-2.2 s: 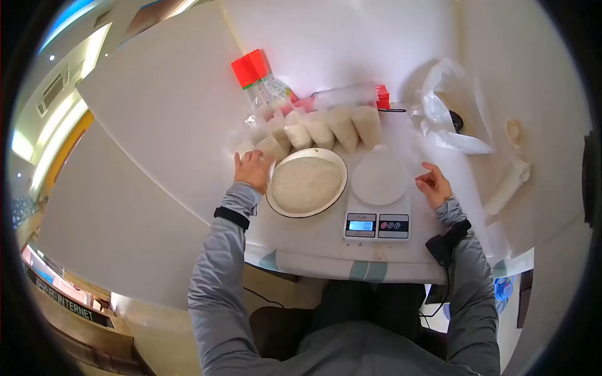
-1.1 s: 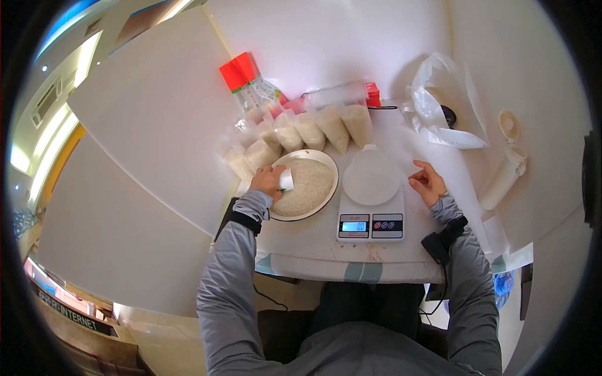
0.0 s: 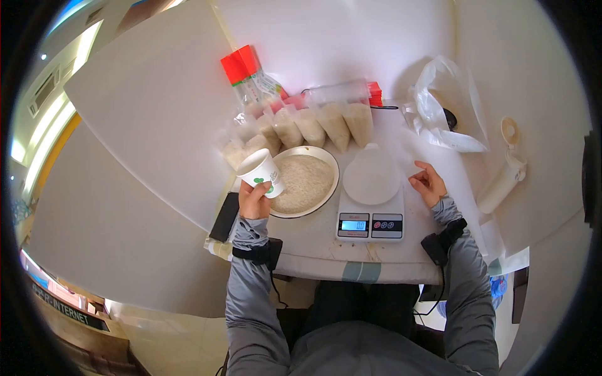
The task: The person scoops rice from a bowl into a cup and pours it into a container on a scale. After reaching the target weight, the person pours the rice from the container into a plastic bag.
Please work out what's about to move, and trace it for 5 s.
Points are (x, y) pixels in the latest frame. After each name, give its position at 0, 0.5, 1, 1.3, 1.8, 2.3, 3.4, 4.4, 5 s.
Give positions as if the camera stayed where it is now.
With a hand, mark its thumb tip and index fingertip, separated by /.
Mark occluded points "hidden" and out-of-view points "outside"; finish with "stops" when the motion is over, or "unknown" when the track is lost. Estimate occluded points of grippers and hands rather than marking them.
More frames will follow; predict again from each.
white paper cup with green print: (261, 173) (312, 171) (335, 167) (330, 150) (336, 151) (337, 152) (345, 152) stops
left hand: (269, 185)/(260, 162) (321, 189)/(311, 162) (342, 181)/(321, 151) (344, 169)/(321, 141) (344, 168)/(328, 145) (338, 172)/(320, 144) (339, 165)/(321, 142) stops
right hand: (413, 182)/(416, 164) (412, 182)/(417, 164) (413, 181)/(417, 163) (412, 181)/(417, 163) (413, 180)/(418, 162) (413, 180)/(417, 162) (409, 191)/(403, 172) (411, 191)/(405, 178) (411, 191)/(405, 178)

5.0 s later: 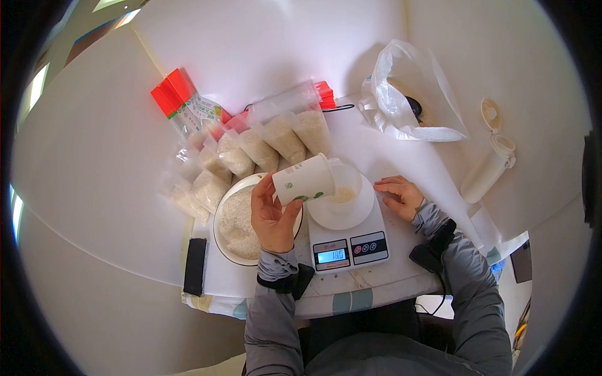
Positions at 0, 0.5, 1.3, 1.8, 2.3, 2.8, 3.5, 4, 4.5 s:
white paper cup with green print: (305, 181) (308, 182) (312, 183) (300, 179) (237, 200) (244, 211) (257, 207) (251, 205) (218, 193)
left hand: (302, 202)/(271, 174) (304, 203)/(275, 174) (305, 204)/(274, 174) (299, 202)/(266, 175) (217, 208)/(209, 189) (226, 210)/(218, 202) (255, 224)/(242, 196) (251, 220)/(236, 203) (239, 205)/(214, 200)

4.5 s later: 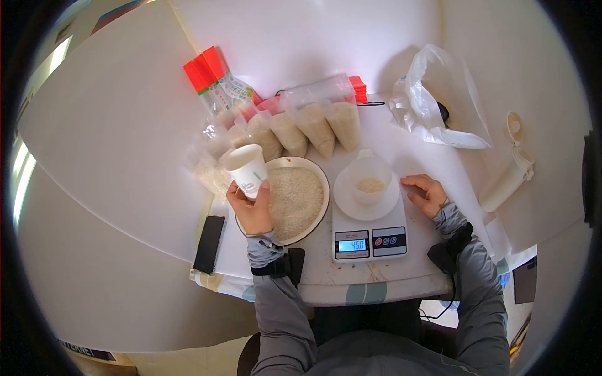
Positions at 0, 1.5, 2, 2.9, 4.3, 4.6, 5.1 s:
white paper cup with green print: (247, 170) (335, 160) (337, 163) (346, 165) (338, 167) (324, 170) (265, 179)
left hand: (267, 185)/(241, 178) (343, 184)/(308, 161) (338, 186)/(300, 164) (341, 186)/(312, 159) (332, 188)/(305, 165) (318, 189)/(291, 169) (249, 194)/(234, 182)

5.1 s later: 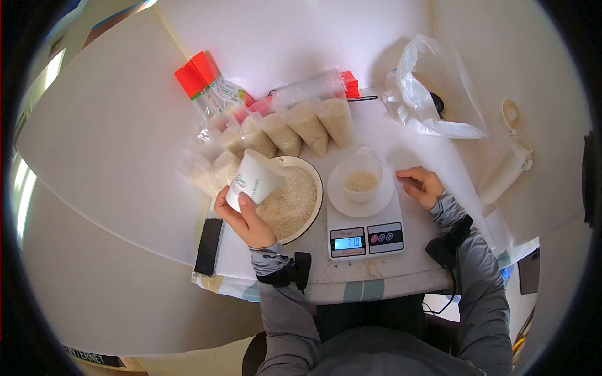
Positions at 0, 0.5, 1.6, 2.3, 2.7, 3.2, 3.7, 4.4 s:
white paper cup with green print: (255, 180) (263, 200) (282, 197) (276, 195) (273, 191) (242, 184) (267, 175) (312, 169)
left hand: (240, 197)/(226, 185) (241, 194)/(234, 190) (272, 214)/(264, 185) (273, 209)/(260, 194) (272, 206)/(255, 194) (262, 196)/(239, 183) (294, 196)/(254, 179) (331, 194)/(284, 173)

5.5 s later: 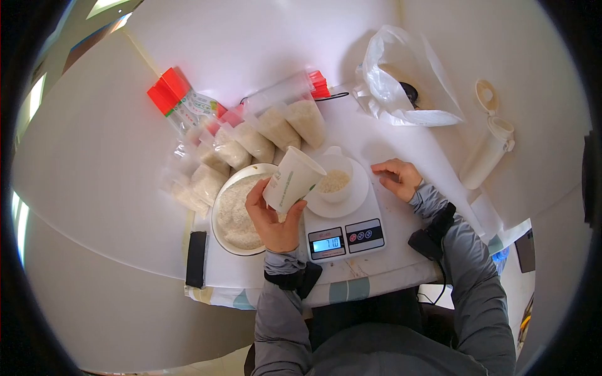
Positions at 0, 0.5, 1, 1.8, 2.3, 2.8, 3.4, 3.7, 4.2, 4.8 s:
white paper cup with green print: (293, 180) (300, 179) (299, 179) (298, 178) (300, 178) (297, 179) (300, 179) (304, 180) (301, 178) (249, 191)
left hand: (304, 203)/(263, 182) (304, 202)/(270, 180) (303, 201)/(263, 181) (300, 200)/(265, 184) (297, 200)/(269, 183) (293, 202)/(259, 187) (294, 203)/(273, 188) (294, 205)/(281, 190) (298, 202)/(272, 184) (228, 212)/(218, 195)

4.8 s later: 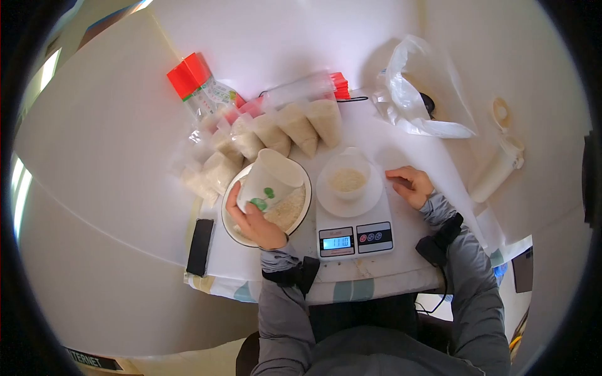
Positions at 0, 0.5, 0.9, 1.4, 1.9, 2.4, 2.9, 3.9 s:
white paper cup with green print: (268, 181) (242, 193) (265, 199) (270, 195) (267, 194) (245, 186) (237, 179) (267, 166)
left hand: (245, 200)/(235, 183) (219, 200)/(208, 188) (248, 195)/(238, 184) (267, 210)/(256, 184) (267, 206)/(252, 192) (258, 200)/(233, 190) (242, 194)/(230, 184) (297, 184)/(262, 169)

